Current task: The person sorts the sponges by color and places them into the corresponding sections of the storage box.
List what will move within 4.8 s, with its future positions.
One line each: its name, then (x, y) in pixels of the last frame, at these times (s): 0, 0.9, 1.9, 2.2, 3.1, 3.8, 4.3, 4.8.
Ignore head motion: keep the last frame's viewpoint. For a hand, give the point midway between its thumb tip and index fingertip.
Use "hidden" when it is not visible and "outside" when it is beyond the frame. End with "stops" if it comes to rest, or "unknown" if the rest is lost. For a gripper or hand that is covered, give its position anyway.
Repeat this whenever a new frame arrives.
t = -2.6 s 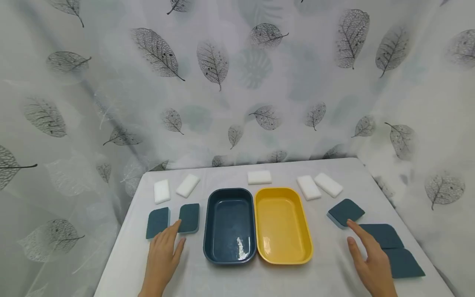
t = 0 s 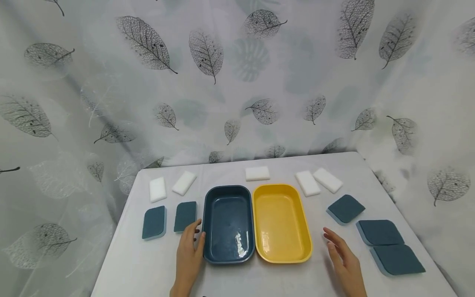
dark teal sponge: (186, 216) (186, 216) (186, 216) (186, 216) (200, 210) (231, 211) (248, 210) (268, 211)
left hand: (205, 227) (195, 220) (191, 220) (191, 220) (205, 216) (236, 218) (253, 218) (271, 219)
right hand: (327, 234) (313, 236) stops

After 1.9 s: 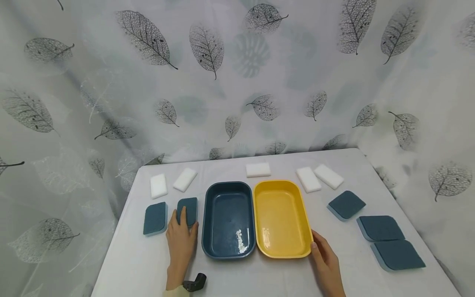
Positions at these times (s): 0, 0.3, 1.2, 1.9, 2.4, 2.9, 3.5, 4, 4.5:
dark teal sponge: (187, 212) (187, 212) (200, 206) (232, 207) (248, 207) (269, 207) (281, 211) (282, 209) (284, 206)
left hand: (192, 216) (191, 216) (206, 212) (237, 214) (254, 214) (272, 215) (286, 218) (288, 213) (290, 211)

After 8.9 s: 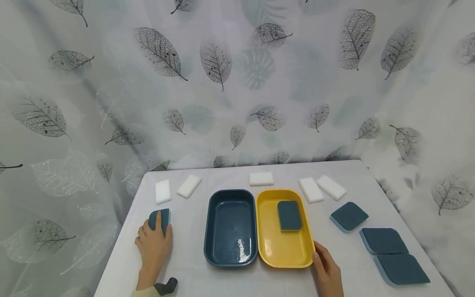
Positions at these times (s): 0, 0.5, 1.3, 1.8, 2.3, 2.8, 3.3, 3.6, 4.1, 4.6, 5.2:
dark teal sponge: (159, 224) (166, 231) (185, 238) (211, 235) (239, 229) (255, 225) (271, 216) (271, 215) (270, 217) stops
left hand: (165, 220) (173, 228) (196, 237) (222, 234) (250, 228) (264, 223) (281, 216) (281, 214) (279, 214) (279, 220) (275, 223)

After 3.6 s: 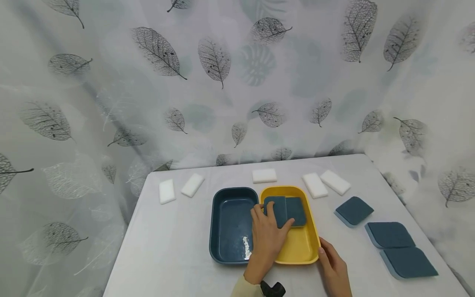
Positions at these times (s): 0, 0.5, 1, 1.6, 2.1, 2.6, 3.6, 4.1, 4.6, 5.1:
left hand: (285, 211) (283, 211) (283, 217) (279, 220) (282, 219) (281, 217) (276, 224) (264, 217) (254, 206) (231, 194)

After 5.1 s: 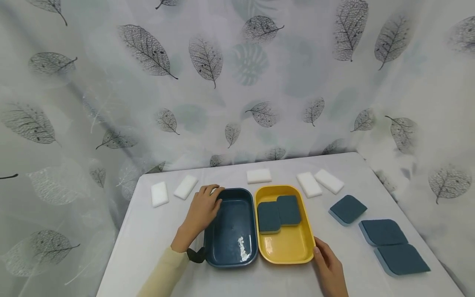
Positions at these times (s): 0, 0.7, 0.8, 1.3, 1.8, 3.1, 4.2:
dark blue plastic tray: (231, 228) (231, 228) (231, 228) (226, 228) (219, 228) (214, 228) (214, 227)
left hand: (225, 195) (217, 200) (214, 202) (207, 206) (200, 206) (189, 198) (188, 191)
right hand: (315, 240) (316, 238) (317, 240) (316, 242) (276, 247) (239, 243) (239, 243)

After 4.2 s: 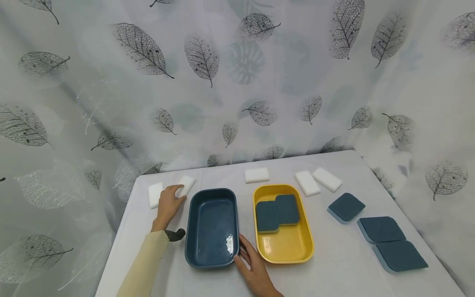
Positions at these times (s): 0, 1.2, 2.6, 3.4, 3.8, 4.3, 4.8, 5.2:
white rectangular sponge: (185, 186) (186, 194) (207, 212) stops
left hand: (186, 192) (188, 202) (212, 217) (212, 220) (208, 215) (205, 204) (177, 190) (155, 194)

